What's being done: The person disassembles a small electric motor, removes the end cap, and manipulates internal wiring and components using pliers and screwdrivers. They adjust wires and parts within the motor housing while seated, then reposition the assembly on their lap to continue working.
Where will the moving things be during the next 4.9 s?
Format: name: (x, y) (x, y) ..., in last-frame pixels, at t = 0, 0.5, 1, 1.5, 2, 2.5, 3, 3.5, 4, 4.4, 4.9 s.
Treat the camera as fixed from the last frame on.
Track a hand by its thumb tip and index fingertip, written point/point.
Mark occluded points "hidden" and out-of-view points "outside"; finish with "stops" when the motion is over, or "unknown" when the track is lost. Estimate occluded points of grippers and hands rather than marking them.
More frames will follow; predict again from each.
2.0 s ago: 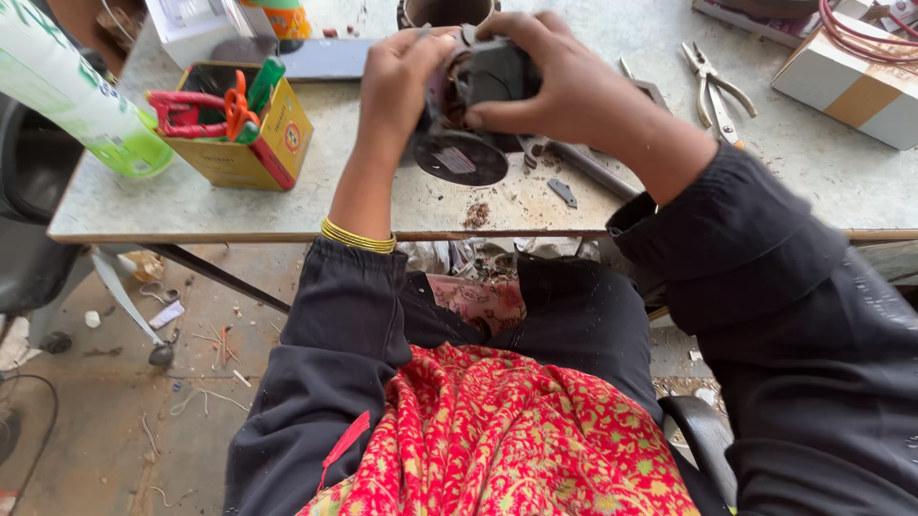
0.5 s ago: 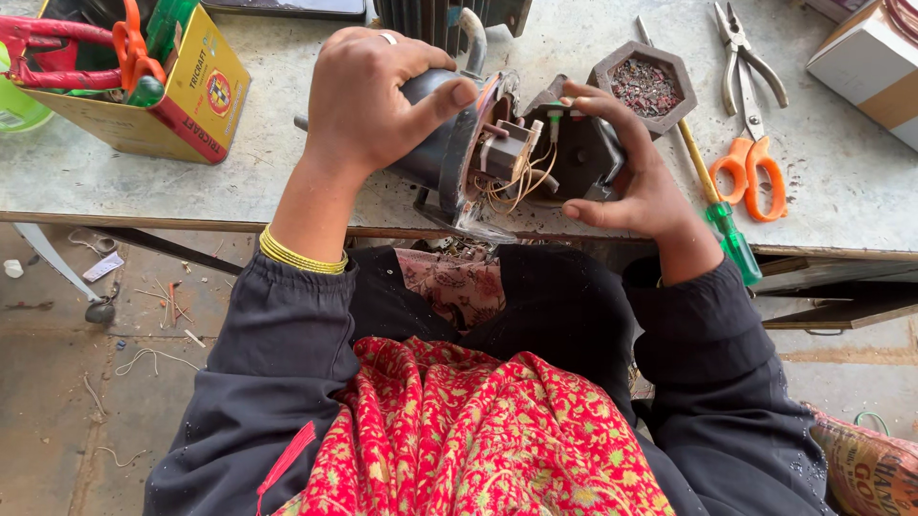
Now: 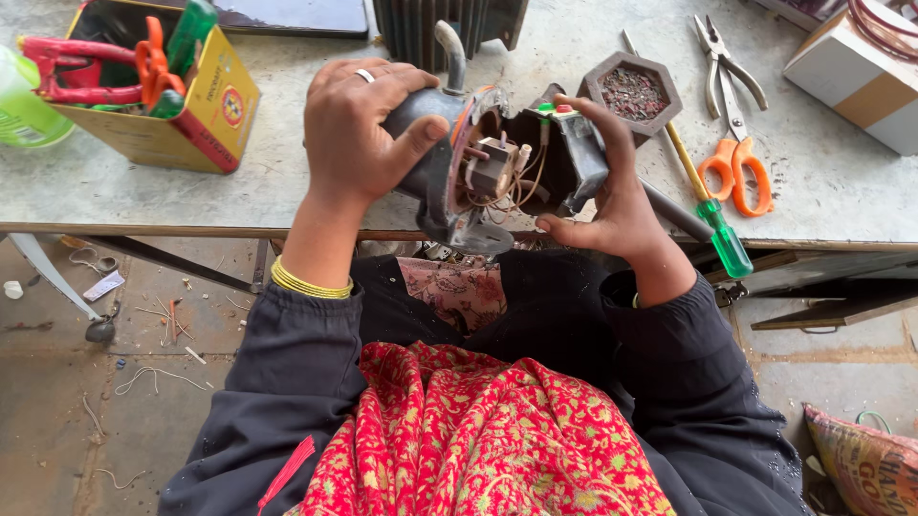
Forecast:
grey cylindrical motor housing with wiring: (427, 152) (429, 163) (447, 164) (436, 165) (409, 158) (402, 166) (440, 156) (445, 152) (443, 149) (442, 148) (426, 149)
end cap with red and green indicator lights: (568, 155) (567, 164) (576, 167) (569, 170) (546, 184) (543, 187) (565, 153) (566, 154) (568, 153) (570, 153) (556, 162)
left hand: (450, 126)/(428, 88) (444, 146)/(424, 97) (506, 134)/(434, 125) (485, 141)/(435, 116) (439, 201)/(408, 114) (441, 196)/(407, 121) (496, 106)/(439, 104) (497, 99)/(444, 91) (495, 107)/(444, 94) (499, 106)/(444, 96) (468, 126)/(429, 87)
right hand: (543, 224)/(582, 105) (543, 231)/(620, 96) (556, 227)/(578, 123) (547, 232)/(571, 119) (518, 245)/(550, 139) (509, 250)/(561, 143) (539, 211)/(577, 101) (540, 211)/(573, 109) (539, 216)/(582, 102) (539, 215)/(577, 106) (532, 234)/(592, 110)

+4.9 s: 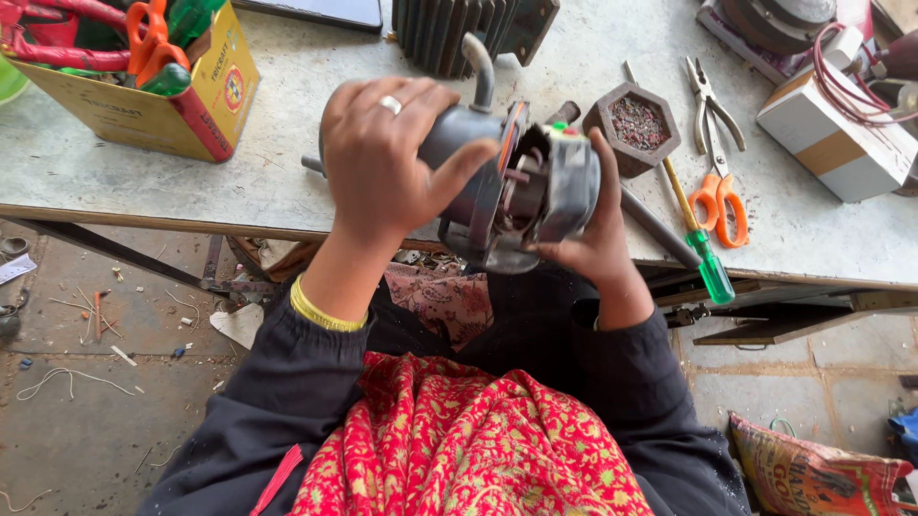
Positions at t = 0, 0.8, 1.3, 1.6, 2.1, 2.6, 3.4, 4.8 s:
grey cylindrical motor housing with wiring: (442, 161) (437, 160) (453, 156) (470, 155) (449, 148) (478, 136) (457, 127) (416, 120)
end cap with red and green indicator lights: (559, 183) (556, 199) (560, 180) (581, 193) (590, 180) (605, 149) (606, 127) (606, 144)
left hand: (494, 144)/(447, 96) (438, 202)/(441, 130) (469, 99)/(458, 89) (528, 81)/(476, 96) (509, 94)/(473, 94) (531, 139)/(474, 87) (533, 140)/(485, 81) (426, 137)/(434, 74)
right hand: (530, 252)/(600, 137) (497, 285)/(579, 203) (522, 222)/(593, 141) (582, 191)/(593, 148) (593, 199)/(591, 136) (570, 162)/(578, 107) (530, 154)/(556, 77) (608, 148)/(610, 103)

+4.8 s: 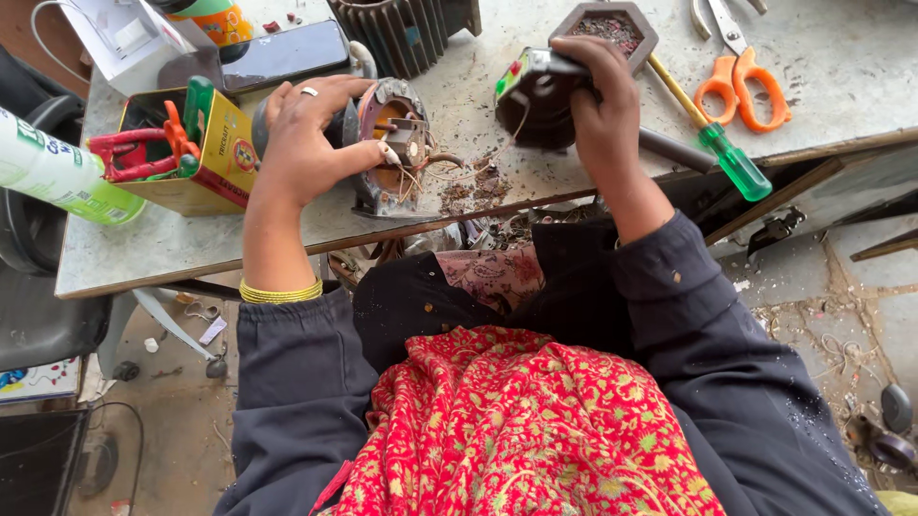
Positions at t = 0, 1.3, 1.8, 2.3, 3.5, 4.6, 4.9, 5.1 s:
grey cylindrical motor housing with wiring: (366, 140) hidden (363, 146) (357, 150) (340, 184) (337, 189) (307, 274) (338, 359)
end cap with red and green indicator lights: (542, 100) (494, 149) (494, 149) (494, 149) (503, 81) (526, 194) (535, 200) (528, 227)
right hand: (585, 90)/(561, 44) (480, 261)/(475, 245) (486, 312)/(485, 301) (500, 276)/(503, 266) (493, 129)/(556, 26) (540, 238)/(552, 146) (591, 217)/(533, 149) (621, 212)/(519, 169)

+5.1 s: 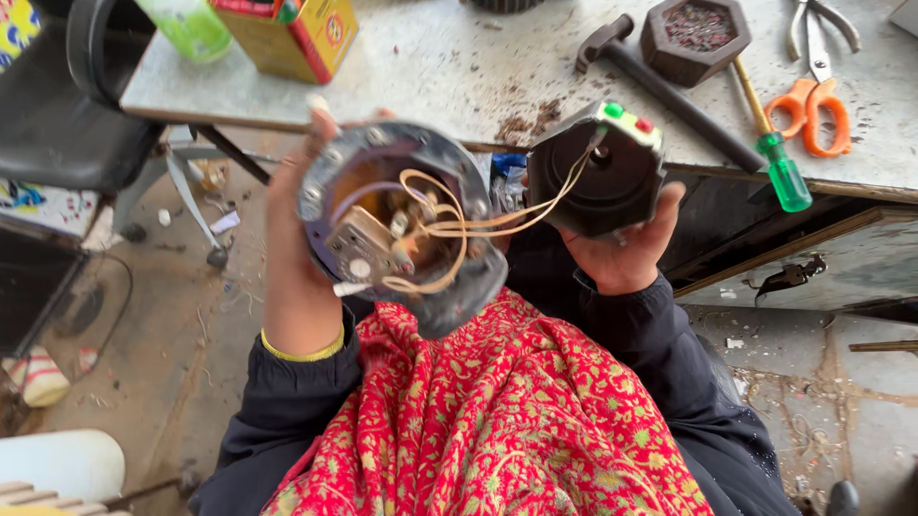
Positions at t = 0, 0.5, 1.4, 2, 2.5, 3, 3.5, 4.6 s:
grey cylindrical motor housing with wiring: (394, 215) (432, 336) (438, 357) stops
end cap with red and green indicator lights: (597, 169) (522, 248) (499, 254) (468, 250) (462, 253) (475, 245) (479, 250) (482, 250)
left hand: (308, 127)/(379, 130) (395, 260)/(444, 279) (457, 230)/(499, 197) (463, 280)/(495, 211) (466, 293)/(496, 223) (465, 289)/(497, 220) (468, 297)/(500, 222) (472, 290)/(499, 228)
right hand: (684, 189)/(594, 129) (586, 208)/(507, 211) (553, 214)/(491, 222) (478, 277)/(483, 259) (471, 268)/(470, 266) (468, 266)/(474, 256) (469, 270)/(483, 262) (482, 282)/(491, 278)

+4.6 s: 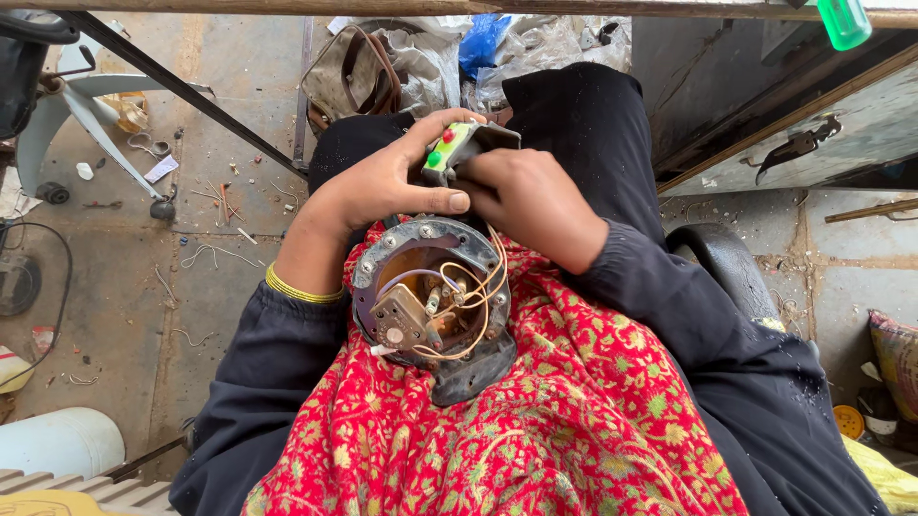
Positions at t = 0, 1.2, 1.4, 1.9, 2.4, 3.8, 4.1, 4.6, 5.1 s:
end cap with red and green indicator lights: (465, 155) (464, 149) (466, 152) (457, 153) (453, 152) (443, 148) stops
left hand: (459, 208)/(481, 121) (463, 205)/(479, 116) (463, 213)/(485, 114) (455, 217)/(472, 113) (448, 215)/(466, 110) (442, 211)/(458, 106) stops
right hand: (469, 195)/(479, 188) (458, 178)/(460, 163) (461, 174)/(445, 177) (450, 189)/(450, 170) (447, 182)/(449, 178) (434, 179)/(427, 171) (433, 178)/(439, 173) (433, 176)/(434, 179) (431, 175)/(429, 170)

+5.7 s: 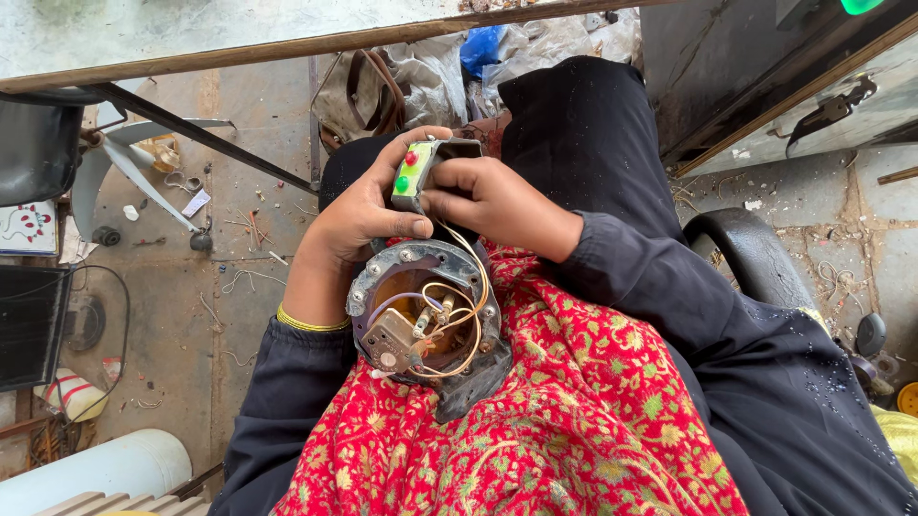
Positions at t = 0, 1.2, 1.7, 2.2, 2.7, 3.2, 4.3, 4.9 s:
end cap with red and green indicator lights: (429, 173) (413, 153) (427, 162) (405, 168) (402, 168) (435, 160) (448, 174) (446, 173)
metal pliers: hidden hidden outside outside outside outside (524, 182) (511, 179)
left hand: (430, 234)/(444, 132) (350, 165)/(406, 154) (368, 165)/(414, 167) (347, 166)/(407, 181) (357, 197)/(398, 157) (364, 141)/(422, 153) (391, 123)/(457, 158) (418, 174)/(473, 139)
right hand: (429, 206)/(434, 201) outside outside outside outside (885, 42)/outside (559, 199)/(492, 198) (541, 238)/(537, 201)

